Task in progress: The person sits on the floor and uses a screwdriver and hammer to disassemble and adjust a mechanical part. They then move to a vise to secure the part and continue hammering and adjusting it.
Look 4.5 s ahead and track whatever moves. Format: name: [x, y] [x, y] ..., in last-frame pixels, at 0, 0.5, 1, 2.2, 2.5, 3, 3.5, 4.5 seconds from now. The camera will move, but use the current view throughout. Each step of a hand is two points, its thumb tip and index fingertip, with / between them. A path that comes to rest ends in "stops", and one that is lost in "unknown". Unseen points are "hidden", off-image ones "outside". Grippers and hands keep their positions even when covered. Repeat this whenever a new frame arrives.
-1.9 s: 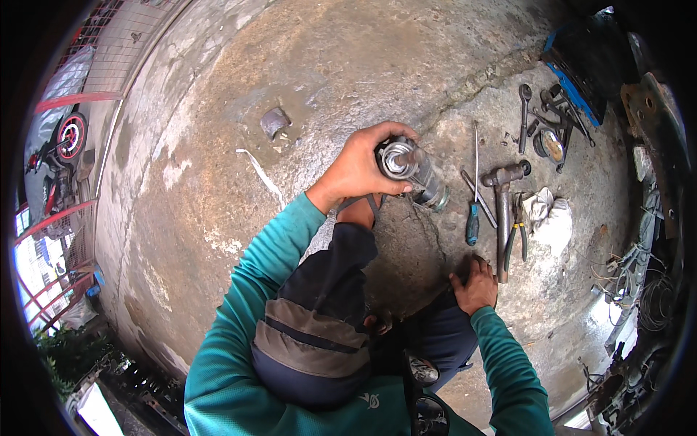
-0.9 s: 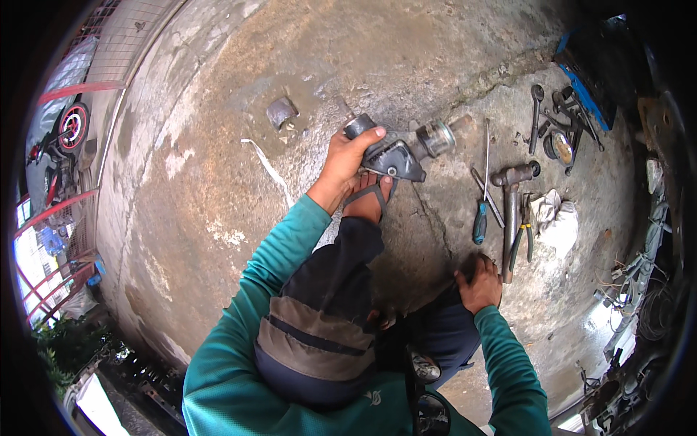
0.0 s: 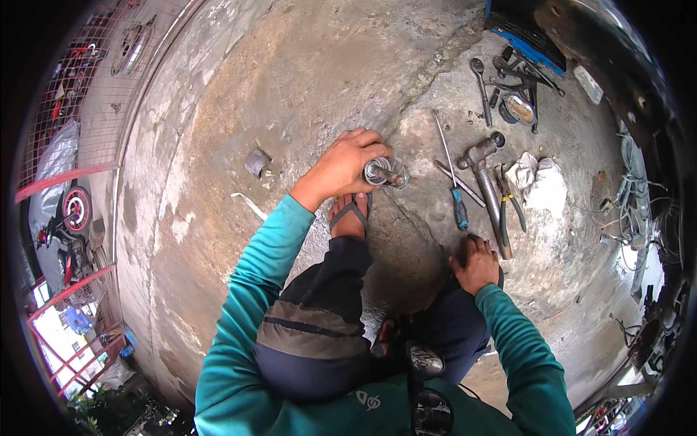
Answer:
gray metal gearbox with two shafts: [384, 173] [386, 169] [403, 181] [428, 161] [419, 165] [408, 154] [414, 142] [412, 146]
left hand: [376, 181]/[389, 154] [359, 179]/[393, 155] [379, 192]/[410, 163] [425, 158]/[461, 151] [412, 161]/[449, 152] [395, 158]/[424, 129] [400, 145]/[434, 122] [390, 147]/[439, 120]
right hand: [454, 259]/[469, 241] [450, 238]/[458, 232] [436, 215]/[439, 207] [445, 197]/[463, 203] [419, 209]/[442, 208] [437, 181]/[444, 170] [403, 242]/[415, 230] [370, 282]/[377, 273]

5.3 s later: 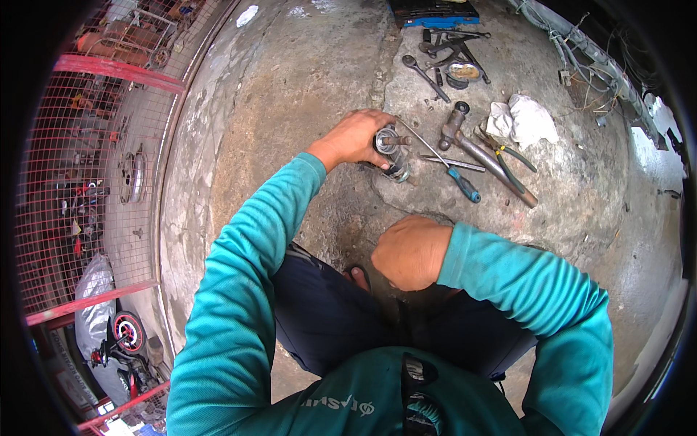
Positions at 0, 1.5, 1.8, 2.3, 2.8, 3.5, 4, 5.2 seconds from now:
gray metal gearbox with two shafts: [391, 154] [385, 166] [387, 163] [381, 163] [379, 164] [382, 162] [344, 133] [318, 157]
left hand: [382, 164]/[393, 122] [399, 166]/[376, 136] [408, 160]/[372, 134] [395, 163]/[371, 137] [391, 163]/[372, 131] [385, 166]/[381, 134] [334, 141]/[338, 86] [295, 130]/[317, 94]
right hand: [399, 282]/[406, 268] [399, 284]/[406, 270] [400, 284]/[408, 268] [401, 281]/[407, 268] [404, 279]/[408, 268] [399, 269]/[404, 249] [403, 191]/[412, 141] [340, 156]/[350, 167]

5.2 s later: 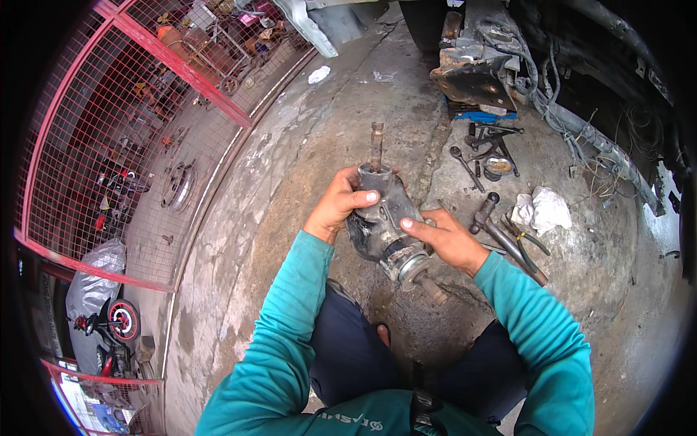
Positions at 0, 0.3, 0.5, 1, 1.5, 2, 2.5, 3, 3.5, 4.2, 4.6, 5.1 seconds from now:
gray metal gearbox with two shafts: [384, 221] [391, 204] [391, 192] [390, 187] [370, 201] [380, 213] [374, 213] [369, 212] [371, 212] stops
left hand: [379, 198]/[391, 173] [360, 192]/[354, 158] [388, 240]/[363, 174] [396, 226]/[371, 169] [325, 178]/[336, 154] [342, 171]/[355, 158] [337, 174]/[345, 152] [334, 177]/[339, 150] [343, 182]/[345, 153] [364, 191]/[356, 161] [362, 191]/[353, 160] [356, 190]/[346, 158]
right hand: [401, 224]/[403, 234] [406, 201]/[395, 219] [398, 187]/[385, 208] [390, 186]/[380, 207] [470, 163]/[464, 184] [453, 197]/[472, 215] [452, 193]/[473, 226] [448, 211]/[452, 199] [452, 210]/[456, 201] [456, 203]/[455, 203] [457, 200]/[455, 200] [456, 186]/[451, 200]

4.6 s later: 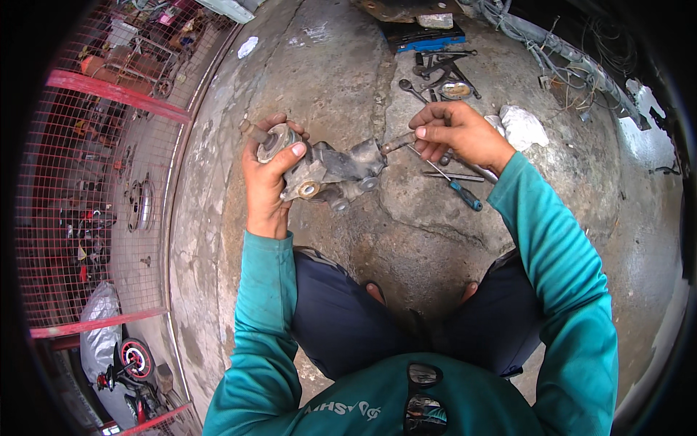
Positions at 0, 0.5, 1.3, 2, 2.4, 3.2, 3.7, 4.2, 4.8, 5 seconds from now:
gray metal gearbox with two shafts: [323, 168] [322, 166] [318, 166] [311, 166] [318, 164] [314, 161] [313, 158] [334, 148] [347, 134] [344, 137]
left hand: [299, 147]/[284, 116] [292, 148]/[275, 116] [290, 145]/[275, 116] [289, 142]/[269, 120] [295, 142]/[277, 117] [281, 142]/[271, 118] [261, 138]/[265, 122] [273, 134]/[288, 122] [282, 123]/[311, 111] [276, 126]/[308, 111]
right hand: [416, 131]/[413, 132] [409, 115]/[409, 133] [412, 109]/[416, 137] [401, 288]/[410, 268] [408, 282]/[412, 277] [406, 285]/[410, 269] [399, 230]/[403, 205] [363, 151]/[368, 127] [378, 142]/[387, 116] [377, 148]/[384, 121]

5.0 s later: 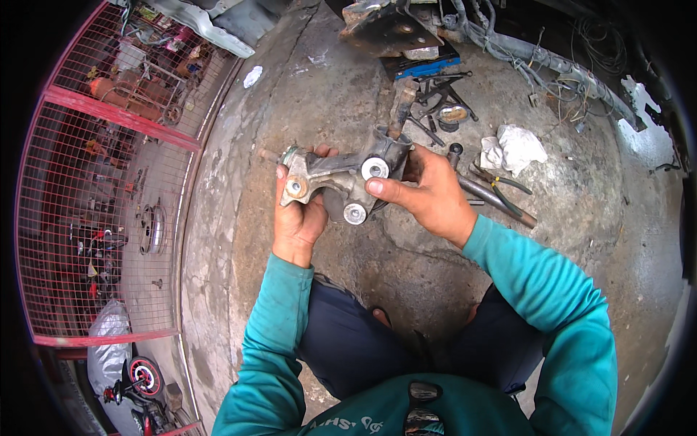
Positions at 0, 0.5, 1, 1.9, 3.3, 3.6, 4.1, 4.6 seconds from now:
gray metal gearbox with two shafts: [341, 174] [334, 189] [330, 193] [326, 198] [336, 192] [335, 193] [327, 194] [333, 197]
left hand: [278, 164]/[308, 148] [266, 171]/[300, 154] [266, 189]/[286, 155] [265, 183]/[289, 158] [304, 181]/[298, 156] [304, 184]/[297, 156] [305, 183]/[293, 158] [322, 179]/[303, 157]
right hand: [368, 187]/[377, 158] [359, 215]/[376, 164] [357, 224]/[377, 162] [351, 244]/[381, 164] [413, 148]/[408, 143] [414, 148]/[407, 143] [422, 136]/[415, 131] [442, 116]/[435, 122]

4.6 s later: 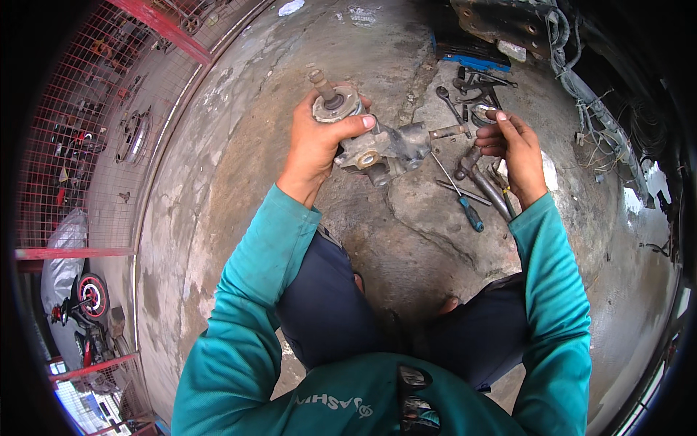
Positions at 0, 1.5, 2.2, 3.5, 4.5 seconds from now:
gray metal gearbox with two shafts: [374, 145] [377, 138] [361, 139] [366, 143] [321, 130]
ball-peen hammer with metal handle: [485, 184] [485, 184] [485, 184] [485, 184] [499, 192]
left hand: [373, 122]/[354, 93] [404, 133]/[371, 96] [337, 114]/[331, 87] [356, 121]/[340, 90] [334, 137]/[306, 111]
right hand: [500, 113]/[486, 115] [491, 119]/[478, 123] [481, 115]/[470, 122] [449, 184]/[453, 177] [506, 212]/[510, 188]

